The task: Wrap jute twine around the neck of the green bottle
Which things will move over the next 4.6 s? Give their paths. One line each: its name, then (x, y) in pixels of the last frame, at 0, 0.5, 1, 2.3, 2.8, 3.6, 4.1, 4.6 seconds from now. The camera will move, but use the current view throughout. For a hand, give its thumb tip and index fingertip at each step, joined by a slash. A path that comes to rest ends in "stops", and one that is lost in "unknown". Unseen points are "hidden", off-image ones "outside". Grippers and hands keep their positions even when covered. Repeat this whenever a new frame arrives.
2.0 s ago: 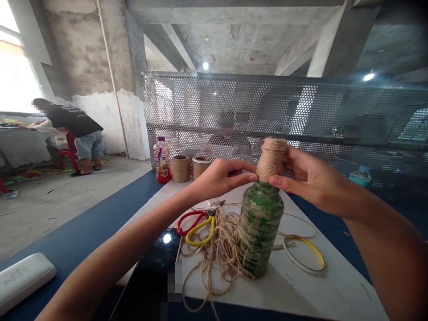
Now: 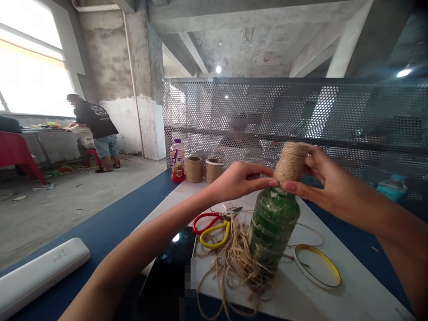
green glass bottle with twine-wrapped neck: (276, 218) (275, 220) (280, 212) hidden hidden (283, 213) (281, 213) (279, 210)
loose bunch of jute twine: (237, 259) (243, 262) (248, 262) (246, 263) (231, 203) (224, 215) (226, 221) (225, 219)
left hand: (282, 184)/(276, 182) (280, 183)/(275, 179) (282, 181)/(278, 178) (253, 240)/(260, 248) (229, 181)/(228, 180) (259, 163)/(246, 180) (273, 186)/(268, 191) (272, 177)/(274, 176)

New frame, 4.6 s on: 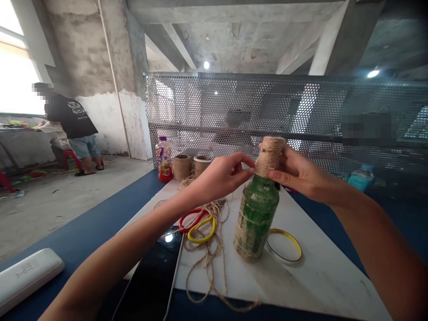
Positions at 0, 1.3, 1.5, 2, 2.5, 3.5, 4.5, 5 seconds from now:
left hand: (252, 171)/(255, 171) (258, 176)/(256, 173) (257, 175)/(256, 173) (256, 175)/(257, 170) (254, 174)/(256, 175) (256, 176)/(256, 180) (259, 178)/(253, 178) (260, 179)/(256, 176)
right hand: (270, 172)/(259, 144) (265, 176)/(260, 146) (260, 176)/(261, 147) (264, 175)/(261, 141) (270, 174)/(260, 145) (265, 178)/(259, 145) stops

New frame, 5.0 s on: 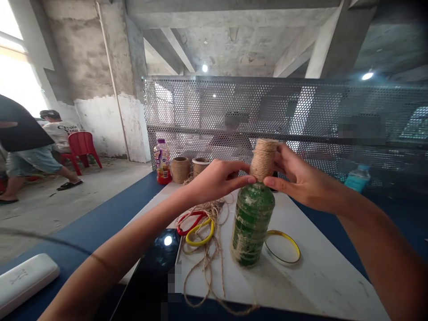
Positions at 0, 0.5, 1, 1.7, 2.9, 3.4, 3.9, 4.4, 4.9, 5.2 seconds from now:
left hand: (256, 180)/(253, 177) (256, 182)/(251, 177) (256, 182)/(249, 178) (255, 183)/(249, 180) (256, 185)/(250, 181) (254, 184)/(250, 181) (255, 186)/(248, 182) (254, 185)/(250, 183) (252, 184)/(245, 182) (249, 185)/(246, 180)
right hand: (263, 180)/(258, 143) (264, 180)/(254, 145) (264, 182)/(254, 150) (261, 185)/(254, 150) (266, 187)/(259, 144) (266, 189)/(256, 147) (264, 191)/(260, 141) (262, 189)/(262, 140) (259, 189)/(256, 143) (256, 185)/(254, 147)

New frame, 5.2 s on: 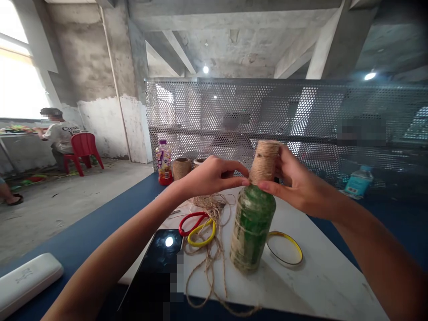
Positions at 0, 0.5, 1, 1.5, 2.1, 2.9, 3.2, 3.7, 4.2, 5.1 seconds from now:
green glass bottle with twine-wrapped neck: (255, 212) (257, 215) (256, 215) (257, 218) (259, 220) (262, 223) stops
left hand: (251, 185)/(248, 180) (252, 185)/(250, 183) (255, 186)/(250, 185) (254, 186)/(250, 183) (253, 188)/(249, 185) (254, 191)/(249, 189) (255, 192)/(249, 190) (255, 191)/(249, 191) (254, 191)/(249, 193) (258, 194)/(254, 192)
right hand: (259, 186)/(256, 148) (262, 187)/(259, 147) (259, 188)/(256, 157) (263, 191)/(259, 151) (263, 194)/(259, 149) (272, 195)/(266, 140) (268, 196)/(266, 142) (268, 196)/(271, 139) (267, 197)/(271, 139) (270, 195)/(268, 145)

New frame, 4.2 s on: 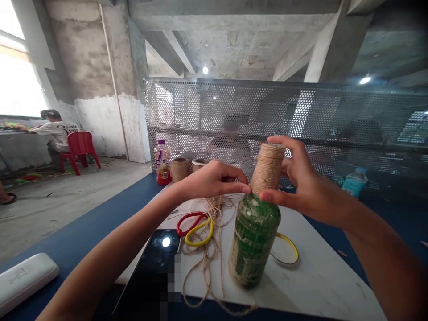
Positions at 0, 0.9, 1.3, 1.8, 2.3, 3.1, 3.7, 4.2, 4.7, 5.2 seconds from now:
green glass bottle with twine-wrapped neck: (257, 221) (258, 223) (257, 221) (259, 222) (255, 221) (252, 217) (250, 216) stops
left hand: (251, 192)/(246, 193) (255, 195)/(251, 192) (255, 193)/(247, 192) (253, 191)/(246, 190) (252, 192)/(248, 189) (252, 190)/(241, 189) (250, 190)/(240, 189) (250, 190)/(242, 189) (251, 192)/(240, 189) (251, 192)/(238, 190)
right hand: (264, 197)/(268, 140) (267, 195)/(266, 146) (261, 194)/(261, 147) (265, 195)/(262, 148) (265, 198)/(266, 141) (257, 195)/(260, 143) (254, 193)/(259, 140) (254, 193)/(257, 144) (255, 193)/(254, 147) (255, 191)/(257, 143)

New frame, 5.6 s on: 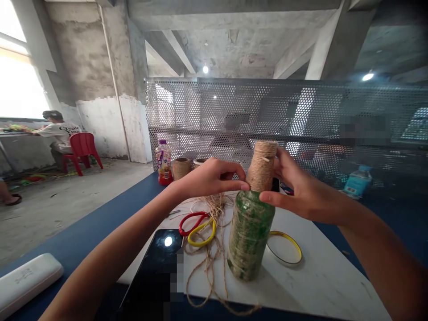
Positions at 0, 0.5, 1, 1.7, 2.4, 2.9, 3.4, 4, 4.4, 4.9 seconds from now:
right hand: (260, 193)/(257, 146) (262, 197)/(262, 142) (261, 196)/(269, 135) (267, 189)/(263, 140) (258, 193)/(261, 138) (257, 195)/(255, 150) (264, 196)/(255, 152) (260, 194)/(252, 154) stops

